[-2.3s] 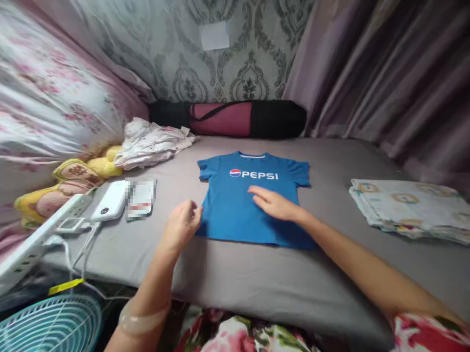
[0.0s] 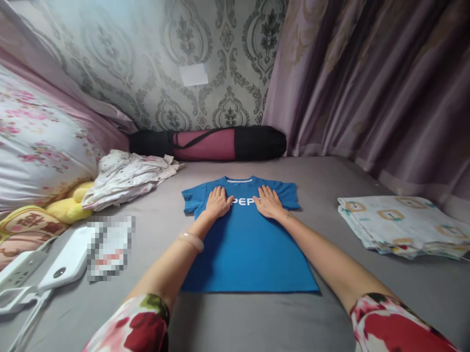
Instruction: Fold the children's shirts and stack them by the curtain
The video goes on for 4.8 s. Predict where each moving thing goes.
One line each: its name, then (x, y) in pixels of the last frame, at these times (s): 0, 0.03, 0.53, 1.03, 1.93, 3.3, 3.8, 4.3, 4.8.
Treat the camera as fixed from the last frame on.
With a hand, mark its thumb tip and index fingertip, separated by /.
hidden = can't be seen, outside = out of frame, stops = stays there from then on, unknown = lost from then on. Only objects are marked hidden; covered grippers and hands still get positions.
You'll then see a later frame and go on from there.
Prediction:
blue Pepsi T-shirt: (244, 230) (244, 230) (244, 230) (244, 230) (244, 230) (244, 228) (239, 230) (236, 231) (233, 228)
left hand: (233, 197)/(224, 190) (232, 195)/(223, 189) (227, 187)/(222, 180) (228, 206)/(224, 198) (214, 234)/(214, 230) (288, 185)/(286, 186) (257, 179)/(254, 181) (255, 188)/(251, 184) (258, 206)/(258, 194)
right hand: (254, 197)/(260, 188) (254, 195)/(259, 187) (250, 185)/(255, 178) (251, 207)/(254, 197) (298, 242)/(292, 246) (301, 275)/(300, 272) (297, 284)/(287, 279) (292, 282)/(283, 287) (282, 253)/(275, 232)

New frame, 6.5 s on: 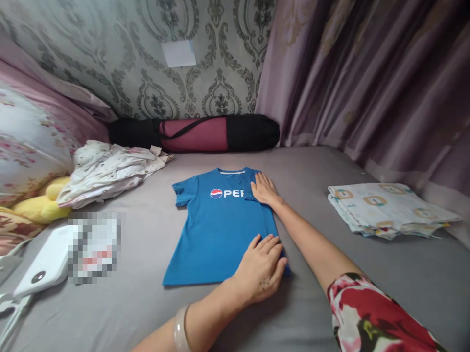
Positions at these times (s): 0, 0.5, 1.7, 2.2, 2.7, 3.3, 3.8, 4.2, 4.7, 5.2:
blue Pepsi T-shirt: (225, 224) (225, 224) (235, 225) (235, 224) (236, 224) (233, 223) stops
left hand: (285, 261)/(288, 248) (239, 191)/(241, 191) (244, 175)/(245, 173) (250, 186)/(256, 182) (251, 188)/(252, 182) (248, 190)/(247, 185) (247, 190)/(246, 184) (248, 191)/(248, 185) (243, 189)/(245, 189) (247, 189)/(249, 188)
right hand: (252, 181)/(256, 173) (257, 182)/(255, 176) (259, 180)/(256, 176) (264, 182)/(257, 177) (266, 175)/(260, 169) (263, 171)/(258, 169) (258, 175)/(258, 176) (267, 167)/(263, 168) (259, 173)/(259, 173) (256, 170)/(254, 168)

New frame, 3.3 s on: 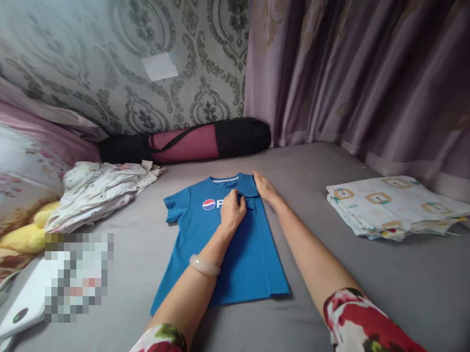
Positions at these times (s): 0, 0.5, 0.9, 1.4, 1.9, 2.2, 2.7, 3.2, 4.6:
left hand: (241, 198)/(240, 192) (240, 197)/(239, 191) (240, 199)/(241, 192) (235, 197)/(238, 197) (240, 196)/(242, 195) (234, 197)/(238, 195) (229, 196)/(234, 191) (228, 196)/(234, 191) (227, 193)/(230, 190)
right hand: (255, 176)/(251, 174) (251, 180)/(252, 181) (260, 171)/(257, 172) (252, 178)/(253, 177) (249, 176)/(247, 174) (237, 183)/(242, 175) (238, 186)/(243, 177) (240, 191)/(244, 181) (259, 298)/(252, 274)

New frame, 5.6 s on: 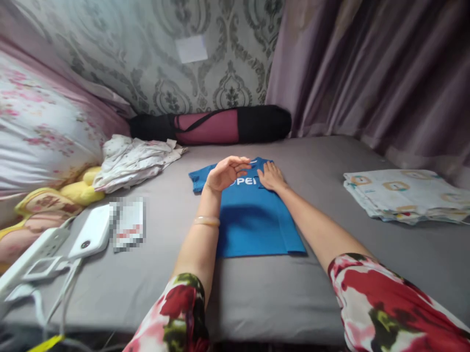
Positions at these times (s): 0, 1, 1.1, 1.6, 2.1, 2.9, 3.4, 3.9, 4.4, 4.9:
blue Pepsi T-shirt: (248, 206) (248, 206) (248, 206) (238, 206) (241, 207) (253, 207) (253, 206) stops
left hand: (231, 155)/(239, 161) (208, 215)/(201, 219) (208, 216)/(200, 222) (207, 220)/(201, 221) (205, 222)/(204, 220) (231, 241)/(236, 226) (232, 225)/(234, 226) (237, 238)/(236, 213) (236, 239)/(238, 215) (234, 232)/(236, 215)
right hand: (259, 171)/(265, 164) (228, 180)/(228, 175) (216, 177)/(215, 179) (188, 181)/(192, 175) (216, 162)/(214, 163) unknown

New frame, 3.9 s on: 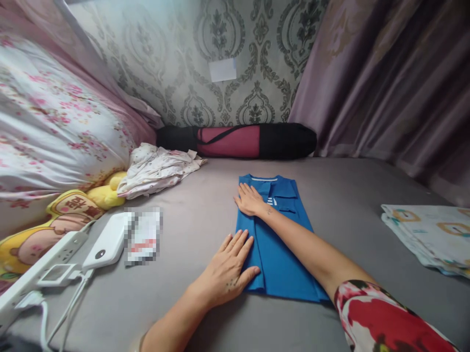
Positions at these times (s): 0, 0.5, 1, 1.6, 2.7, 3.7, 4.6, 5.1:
left hand: (259, 272)/(256, 239) (257, 273)/(259, 242) (256, 264)/(256, 241) (243, 192)/(250, 184) (242, 181)/(243, 180) (253, 249)/(256, 235) (262, 261)/(257, 237) (261, 266)/(259, 242)
right hand: (235, 197)/(238, 187) (234, 188)/(238, 179) (245, 182)/(245, 175) (265, 186)/(264, 183) (256, 184)/(249, 179) (240, 192)/(243, 187) (238, 182)/(244, 175) (241, 183)/(243, 177)

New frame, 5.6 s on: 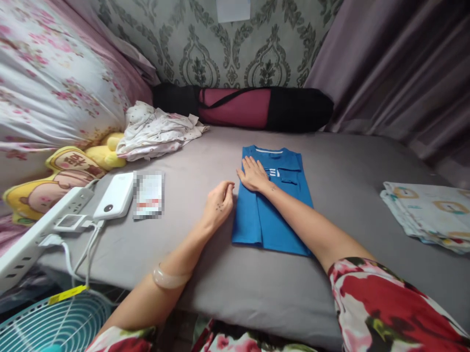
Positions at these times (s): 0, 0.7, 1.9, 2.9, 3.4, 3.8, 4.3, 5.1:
blue Pepsi T-shirt: (272, 198) (272, 198) (272, 198) (272, 198) (279, 200) (278, 200) (277, 185) (279, 184)
left hand: (232, 187)/(238, 187) (223, 188)/(230, 185) (249, 202)/(250, 190) (262, 252)/(262, 234) (236, 238)/(261, 229) (230, 227)/(252, 223) (248, 195)/(243, 201) (261, 208)/(265, 195)
right hand: (238, 169)/(244, 160) (231, 190)/(237, 177) (269, 225)/(269, 201) (304, 258)/(294, 237) (329, 254)/(304, 227) (325, 243)/(304, 231) (314, 207)/(308, 205) (298, 221)/(288, 201)

